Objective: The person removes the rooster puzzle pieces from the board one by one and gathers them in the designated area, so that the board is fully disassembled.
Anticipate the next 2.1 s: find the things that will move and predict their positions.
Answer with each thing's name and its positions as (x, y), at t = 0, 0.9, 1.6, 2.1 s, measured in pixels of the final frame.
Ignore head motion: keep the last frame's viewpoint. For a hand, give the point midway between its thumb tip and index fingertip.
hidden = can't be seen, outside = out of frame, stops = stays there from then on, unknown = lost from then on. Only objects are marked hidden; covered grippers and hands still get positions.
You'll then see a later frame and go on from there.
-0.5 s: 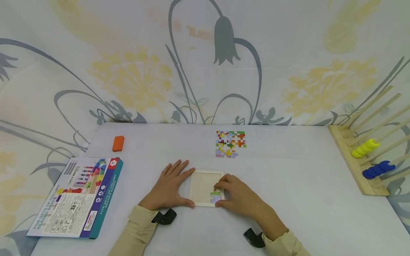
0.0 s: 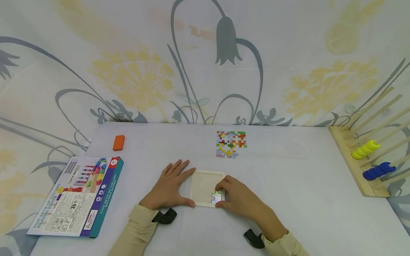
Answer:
green and purple puzzle piece: (217, 198) (217, 198) (234, 177) hidden
right hand: (218, 198) (217, 198) (235, 176) unknown

